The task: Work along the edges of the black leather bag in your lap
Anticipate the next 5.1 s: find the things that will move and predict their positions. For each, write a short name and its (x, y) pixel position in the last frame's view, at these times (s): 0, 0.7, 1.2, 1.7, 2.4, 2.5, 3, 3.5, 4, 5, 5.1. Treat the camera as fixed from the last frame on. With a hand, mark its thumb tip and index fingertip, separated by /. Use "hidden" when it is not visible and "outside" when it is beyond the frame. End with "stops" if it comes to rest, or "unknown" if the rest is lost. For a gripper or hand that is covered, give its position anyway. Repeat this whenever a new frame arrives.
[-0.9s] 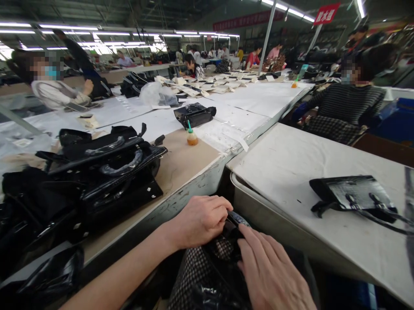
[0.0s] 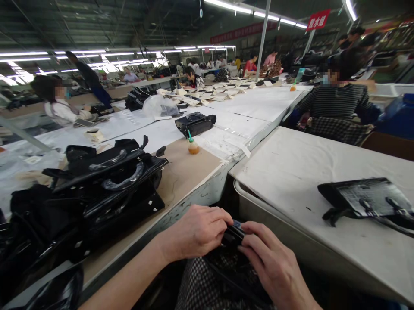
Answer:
black leather bag with fabric lining: (232, 267) (231, 264) (236, 270) (245, 279) (210, 259) (221, 249) (226, 265) (234, 273) (237, 273) (233, 265) (232, 263)
left hand: (223, 232)/(225, 236) (221, 226)/(224, 232) (221, 233)/(218, 221) (229, 237)/(226, 218) (217, 243)/(222, 227) (220, 253)/(219, 220) (206, 248)/(211, 231) (225, 242)/(227, 239) (229, 240)/(238, 247) (217, 244)/(228, 231) (217, 242)/(227, 228)
right hand: (249, 245)/(242, 249) (247, 242)/(245, 249) (245, 242)/(251, 238) (258, 230)/(247, 228) unknown

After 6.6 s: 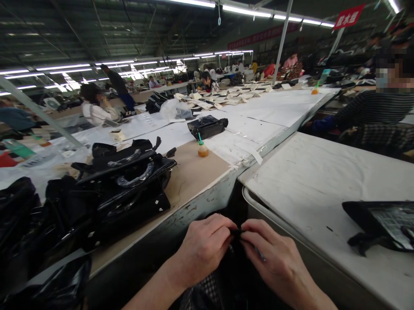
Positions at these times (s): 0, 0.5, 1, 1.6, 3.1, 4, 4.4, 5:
black leather bag with fabric lining: (234, 272) (232, 270) (235, 267) (235, 269) (244, 260) (250, 259) (247, 260) (245, 261)
left hand: (231, 234)/(235, 239) (231, 231)/(235, 237) (234, 228)/(235, 235) (235, 230)/(238, 236) (241, 222)/(242, 229) (246, 217)/(244, 224) (244, 218)/(243, 225) (229, 243)/(229, 226)
right hand: (249, 239)/(239, 239) (251, 239)/(242, 240) (253, 238)/(243, 236) (254, 236)/(245, 237) (254, 229)/(251, 232) (255, 222)/(260, 221) (252, 225)/(242, 220) (253, 226)/(243, 220)

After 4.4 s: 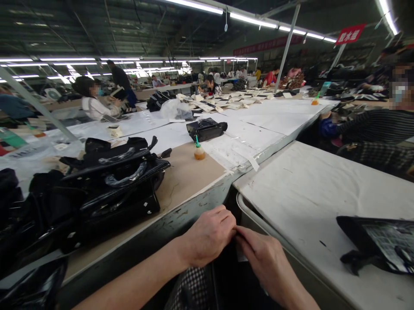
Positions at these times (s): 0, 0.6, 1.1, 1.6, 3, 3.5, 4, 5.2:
black leather bag with fabric lining: (233, 277) (231, 279) (219, 290) (221, 299) (237, 309) outside outside outside
left hand: (234, 230)/(232, 238) (216, 257)/(217, 238) (203, 262)/(207, 248) (210, 260)/(209, 260) (218, 260)/(222, 271) (218, 260)/(223, 272) (214, 258)/(219, 270) (215, 263)/(205, 249)
right hand: (241, 238)/(231, 232) (242, 240)/(232, 232) (241, 252)/(229, 252) (242, 259)/(231, 250) (245, 260)/(232, 239) (241, 253)/(233, 263) (233, 252)/(229, 261) (229, 254)/(231, 252)

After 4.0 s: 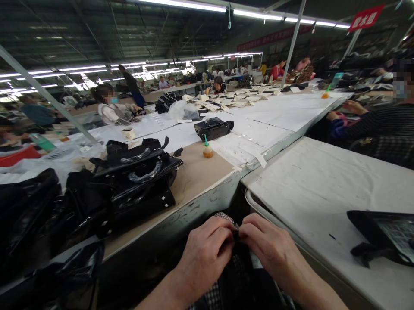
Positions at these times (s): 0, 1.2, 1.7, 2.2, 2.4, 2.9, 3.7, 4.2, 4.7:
black leather bag with fabric lining: (245, 277) (235, 277) (234, 278) (237, 279) (240, 277) (237, 278) (244, 273) (248, 276) (247, 282)
left hand: (229, 238)/(233, 246) (230, 242)/(220, 231) (220, 240)/(226, 242) (227, 239)/(232, 242) (230, 237)/(231, 245) (230, 239)/(231, 245) (238, 230)/(240, 230) (243, 226)/(238, 233) (251, 239)/(247, 242)
right hand: (245, 234)/(241, 242) (241, 236)/(243, 234) (240, 234)/(244, 230) (239, 237)/(248, 235) (243, 239)/(241, 234) (246, 242)/(239, 242) (256, 246)/(256, 260) (260, 242)/(259, 256) (259, 245)/(258, 260)

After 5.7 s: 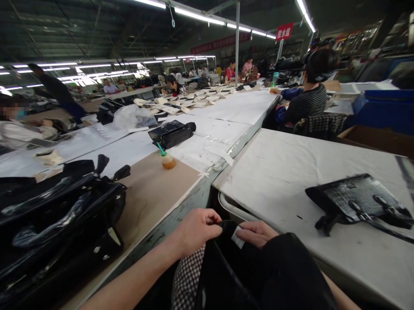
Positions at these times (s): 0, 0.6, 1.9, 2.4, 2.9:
black leather bag with fabric lining: (241, 272) (241, 287) outside outside outside
left hand: (220, 232)/(222, 231) (218, 242)/(221, 241) unknown
right hand: (234, 230)/(241, 243) (228, 234)/(225, 240) (256, 303)/(263, 291) unknown

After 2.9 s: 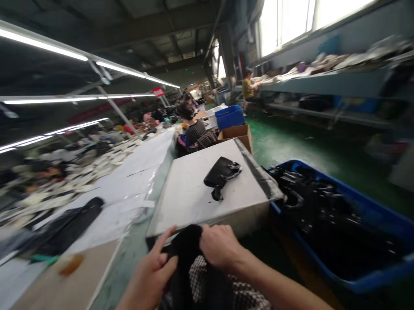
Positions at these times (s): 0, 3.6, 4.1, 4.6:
black leather bag with fabric lining: (191, 267) (191, 244) (132, 283) outside
left hand: (178, 256)/(173, 231) (179, 245)/(179, 236) (113, 280)/(117, 278) outside

